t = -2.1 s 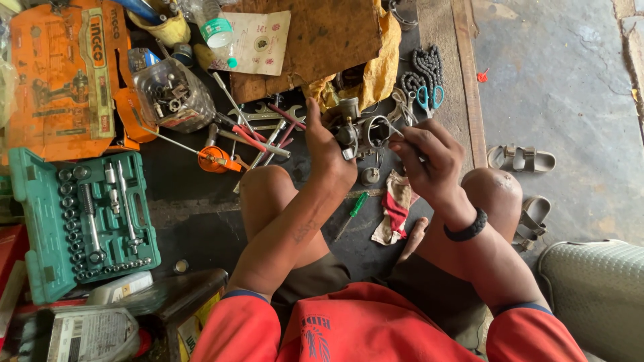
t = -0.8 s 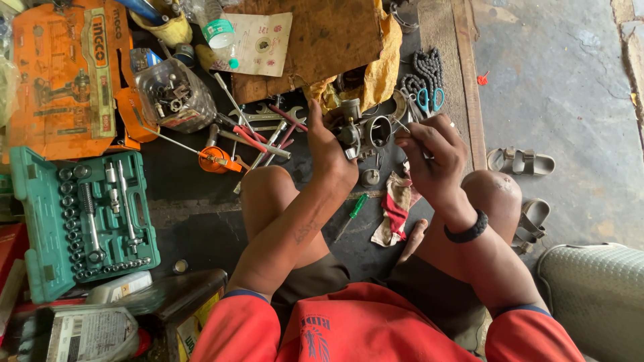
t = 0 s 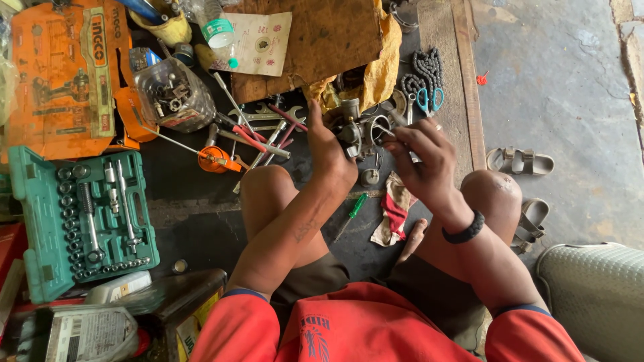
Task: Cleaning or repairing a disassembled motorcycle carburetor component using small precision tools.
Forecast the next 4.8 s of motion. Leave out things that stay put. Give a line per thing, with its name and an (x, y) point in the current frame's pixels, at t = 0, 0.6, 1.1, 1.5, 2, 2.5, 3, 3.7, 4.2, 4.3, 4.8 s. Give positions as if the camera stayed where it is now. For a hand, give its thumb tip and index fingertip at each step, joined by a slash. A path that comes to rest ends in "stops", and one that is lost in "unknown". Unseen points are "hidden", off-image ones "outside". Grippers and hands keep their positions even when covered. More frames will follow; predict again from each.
thin metal scraping tool: (387, 131) (398, 127) (388, 131) (400, 129) (396, 131) (398, 128) (390, 132) (385, 136) (391, 129) (386, 131) (386, 147)
right hand: (393, 138)/(397, 130) (399, 137)/(403, 131) (394, 140)/(397, 132) (399, 139)/(403, 132) (395, 140)/(397, 135) (398, 139)/(402, 131) (393, 141)/(396, 133) (389, 142)/(393, 134) (391, 141)/(395, 133) (389, 142)/(392, 133) (384, 155)/(390, 147)

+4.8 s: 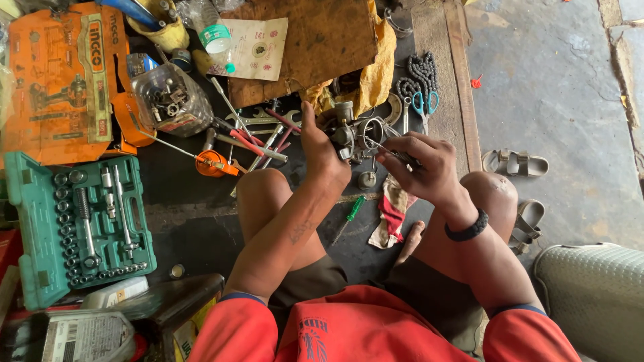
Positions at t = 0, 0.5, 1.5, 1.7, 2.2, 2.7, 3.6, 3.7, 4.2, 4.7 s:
thin metal scraping tool: (382, 148) (389, 134) (388, 134) (392, 127) (395, 130) (388, 145) (387, 142) (394, 142) (387, 141) (380, 142)
left hand: (303, 104)/(334, 102) (304, 103)/(334, 104) (307, 101)/(332, 101) (307, 102)/(332, 97) (306, 103)/(333, 99) (302, 99)/(348, 104) stops
right hand: (380, 155)/(386, 148) (395, 146)/(397, 138) (394, 141)/(396, 134) (397, 140)/(400, 133) (398, 141)/(401, 136) (394, 149)/(399, 144) (395, 149)/(399, 143) (396, 148)/(402, 142) (393, 148)/(398, 141) (391, 147)/(395, 141)

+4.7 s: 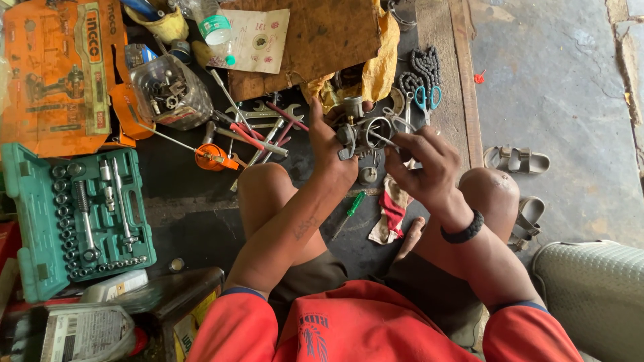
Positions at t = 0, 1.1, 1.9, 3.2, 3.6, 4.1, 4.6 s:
thin metal scraping tool: (383, 139) (388, 140) (396, 134) (399, 130) (399, 133) (392, 141) (404, 131)
right hand: (395, 144)/(398, 138) (394, 146)/(399, 139) (398, 144)/(402, 134) (401, 142)/(406, 132) (403, 143)/(406, 133) (400, 144)/(402, 135) (407, 141)/(409, 131)

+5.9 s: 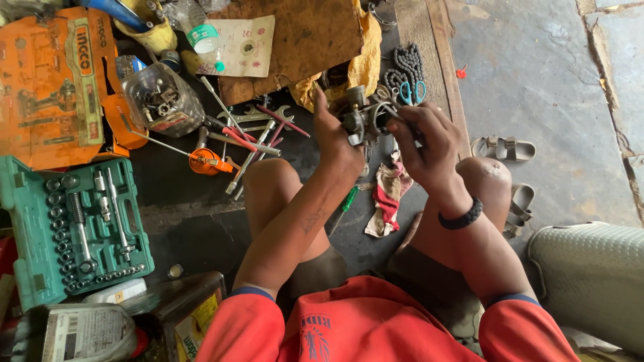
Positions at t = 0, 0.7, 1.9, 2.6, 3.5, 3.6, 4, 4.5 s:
metal carburetor body: (366, 118) (360, 117) stops
thin metal scraping tool: (393, 115) (384, 114) (378, 121) (377, 122) (377, 119) (396, 117) (371, 122) (382, 120)
left hand: (313, 92)/(351, 96) (307, 90)/(346, 94) (301, 86)/(346, 89) stops
right hand: (395, 119)/(401, 114) (386, 123)/(392, 118) (389, 124)/(391, 120) (387, 124)/(389, 119) (390, 124)/(391, 117) (394, 121)/(396, 113) (385, 126)/(388, 119) (389, 126)/(392, 118)

